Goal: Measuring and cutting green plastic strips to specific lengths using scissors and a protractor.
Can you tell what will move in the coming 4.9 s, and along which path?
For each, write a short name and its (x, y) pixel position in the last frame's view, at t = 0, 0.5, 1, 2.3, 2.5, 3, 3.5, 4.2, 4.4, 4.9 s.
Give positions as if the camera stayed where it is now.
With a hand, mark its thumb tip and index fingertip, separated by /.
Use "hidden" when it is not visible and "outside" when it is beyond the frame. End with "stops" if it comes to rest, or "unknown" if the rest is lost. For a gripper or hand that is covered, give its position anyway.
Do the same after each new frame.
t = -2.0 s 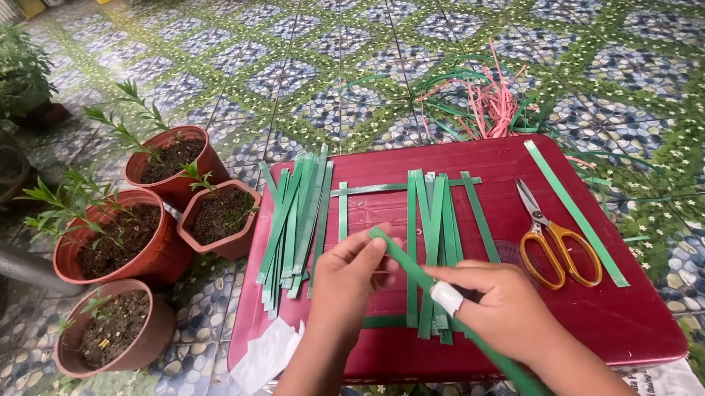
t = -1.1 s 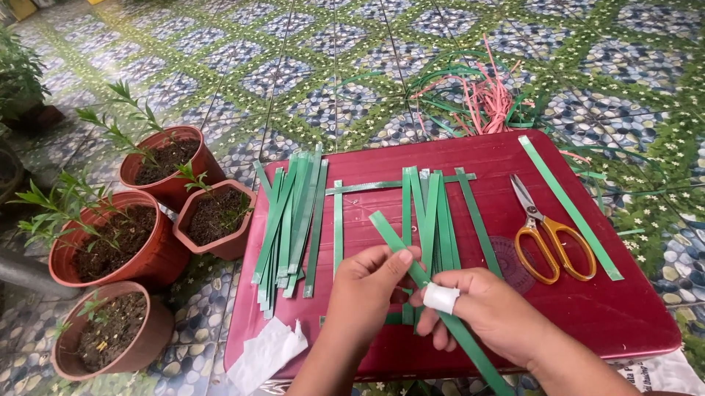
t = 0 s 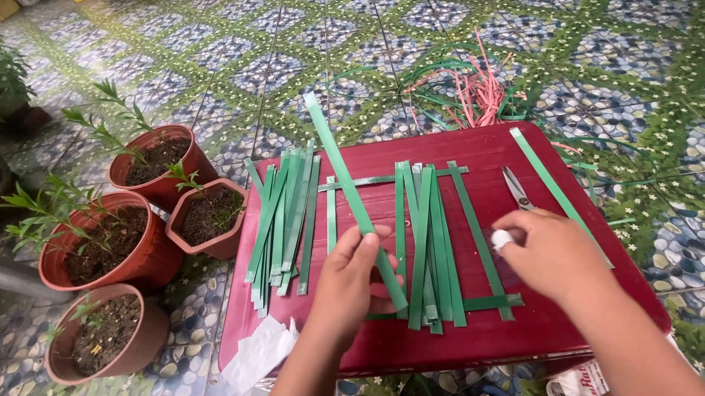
green plastic strip: (355, 201) (359, 210) (358, 212) (362, 214) (362, 214) (388, 233) (388, 233) (388, 232) (388, 233) (393, 226)
clear plastic protractor: (508, 262) (508, 262) (508, 262) (508, 262) (508, 262) (508, 262) (495, 251) (521, 286) (528, 299) (552, 330)
left hand: (371, 236)/(393, 235) (370, 233)/(390, 218) (366, 233)/(387, 218) (369, 235)/(391, 222) (369, 236)/(391, 223) (370, 270)/(388, 281) (368, 271)/(387, 281) (369, 271)/(386, 281) (368, 272)/(385, 281) (374, 264)/(397, 270)
right hand: (503, 244)/(493, 233) (493, 255)/(496, 244) (486, 260)/(489, 242) (487, 256)/(504, 230) (503, 260)/(504, 237) (516, 274)/(502, 244) (499, 260)/(506, 233) (506, 272)/(514, 263) (519, 280)/(523, 280) (582, 373)/(550, 305)

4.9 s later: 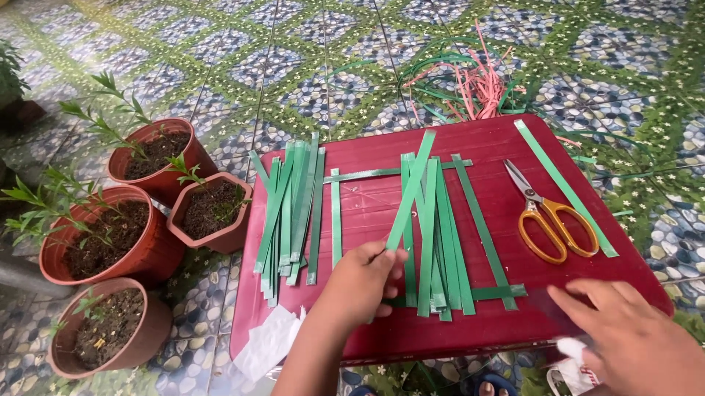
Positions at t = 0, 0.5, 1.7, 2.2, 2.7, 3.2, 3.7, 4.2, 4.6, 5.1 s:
green plastic strip: (403, 215) (375, 196) (401, 180) (415, 176) (416, 175) (419, 175) stops
clear plastic protractor: (560, 314) (559, 188) (453, 249) (453, 250) (448, 254) (445, 254) (446, 258) stops
left hand: (385, 252)/(407, 257) (373, 224)/(398, 226) (413, 238)/(414, 226) (423, 245)/(424, 225) (424, 252)/(425, 226) (425, 257)/(423, 228) (427, 259)/(425, 233) (427, 258)/(429, 234) stops
right hand: (585, 357)/(555, 292) (554, 223)/(522, 176) (452, 261)/(438, 238) (444, 258)/(432, 236) (439, 260)/(428, 242) stops

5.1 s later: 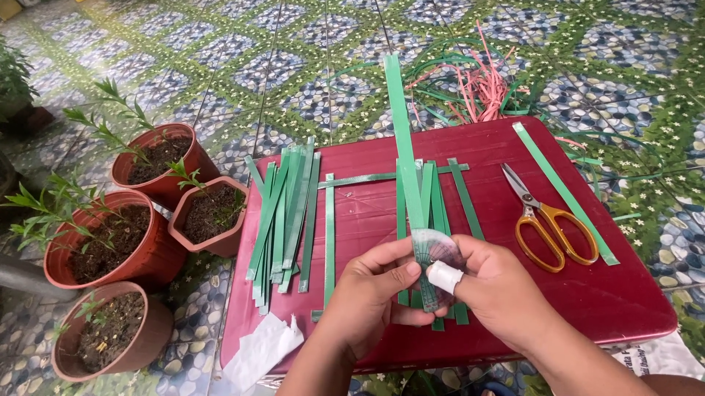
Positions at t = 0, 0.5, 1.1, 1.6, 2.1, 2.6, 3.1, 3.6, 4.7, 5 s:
green plastic strip: (411, 184) (412, 184) (414, 181) (414, 181) (411, 182) (414, 185) (395, 199) (391, 199) (376, 204) (410, 213)
clear plastic protractor: (436, 268) (436, 268) (436, 267) (437, 267) (435, 267) (437, 269) (427, 278) (426, 281) (429, 275) (465, 236)
left hand: (419, 267)/(424, 241) (416, 267)/(420, 243) (418, 266)/(423, 242) (417, 266)/(422, 243) (416, 266)/(422, 243) (417, 267)/(421, 245) (397, 253)/(406, 243) (395, 252)/(412, 247) (382, 253)/(404, 245) (401, 267)/(396, 292)
right hand: (428, 273)/(415, 254) (429, 274)/(414, 255) (432, 277)/(415, 255) (432, 275)/(415, 252) (431, 276)/(414, 253) (434, 279)/(416, 260) (417, 281)/(409, 278) (417, 282)/(408, 276) (433, 288)/(416, 275) (457, 239)/(450, 224)

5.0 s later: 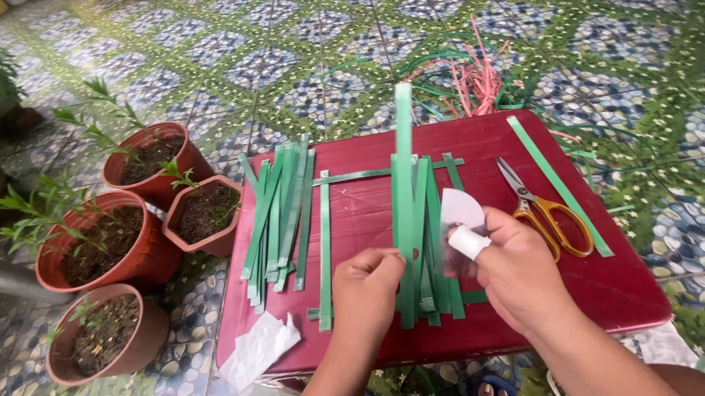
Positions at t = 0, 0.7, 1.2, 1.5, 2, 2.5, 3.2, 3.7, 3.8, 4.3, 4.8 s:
green plastic strip: (405, 209) (441, 223) (438, 223) (439, 226) (441, 228) (404, 268) (392, 271) (427, 294) stops
clear plastic protractor: (460, 231) (455, 232) (453, 233) (453, 233) (455, 233) (425, 270) (416, 275) (461, 226) (458, 229) (452, 232) (452, 234)
left hand: (397, 264)/(393, 289) (424, 277)/(428, 299) (424, 277)/(429, 299) (423, 277)/(427, 299) (423, 280)/(426, 304) (395, 249)/(408, 246) (377, 254)/(398, 254) (420, 280)/(415, 306) (421, 280)/(416, 306) (424, 279)/(426, 302) (424, 281)/(419, 309)
right hand: (453, 235)/(445, 220) (447, 238)/(442, 229) (446, 238)/(441, 233) (444, 237)/(442, 237) (446, 239)/(443, 239) (410, 275)/(406, 276) (412, 281)/(408, 282) (452, 234)/(445, 216) (449, 236)/(445, 219) (443, 239)/(439, 218) (444, 242)/(436, 220)

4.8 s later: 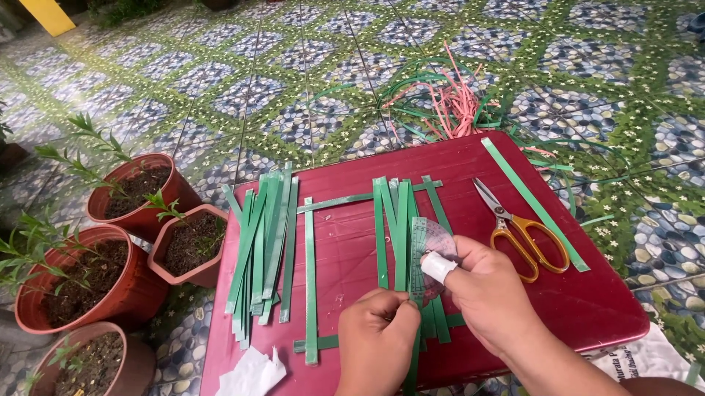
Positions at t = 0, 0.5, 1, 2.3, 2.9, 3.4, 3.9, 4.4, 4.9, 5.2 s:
green plastic strip: (413, 322) (429, 311) (377, 256) stops
clear plastic protractor: (433, 257) (453, 236) (507, 207) (502, 221) (521, 252) stops
green plastic strip: (290, 249) (290, 249) (290, 249) (292, 251) (327, 214) (394, 234) (481, 217) (443, 242) (429, 297) (428, 321)
left hand: (407, 306)/(404, 335) (428, 311)/(431, 326) (374, 245)/(365, 237) (279, 292)/(277, 289) (331, 272)/(333, 271) (396, 288)/(390, 286) (401, 295)/(401, 301) (427, 331)/(420, 341) (441, 353)/(423, 367) (441, 355)/(422, 369)
right hand: (425, 266)/(417, 244) (449, 248)/(448, 240) (509, 212)/(504, 194) (505, 224)/(494, 209) (530, 250)/(519, 227) (476, 244)/(473, 227) (467, 250)/(456, 240) (431, 270)/(431, 281) (417, 278)/(429, 293) (422, 288)/(426, 299)

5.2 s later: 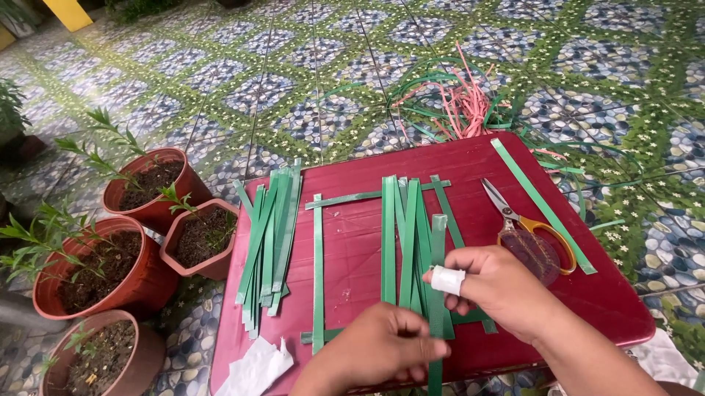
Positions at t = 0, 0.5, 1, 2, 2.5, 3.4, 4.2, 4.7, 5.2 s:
green plastic strip: (436, 314) (437, 323) (435, 330) (431, 331) (430, 328) (433, 300) (478, 235) (483, 223) (477, 229)
left hand: (449, 346)/(429, 359) (451, 335)/(430, 355) (447, 323)/(434, 346) (439, 302)/(441, 329) (427, 286)/(450, 326) (435, 306)/(452, 320) (397, 289)/(400, 299) (408, 285)/(409, 294) (403, 290)/(398, 303)
right hand: (431, 281)/(435, 293) (446, 275)/(430, 271) (447, 255)/(445, 260) (444, 255)/(437, 251) (444, 255)/(442, 254) (491, 229)/(480, 212) (493, 221)/(486, 209) (461, 249)/(449, 239) (469, 232)/(474, 225)

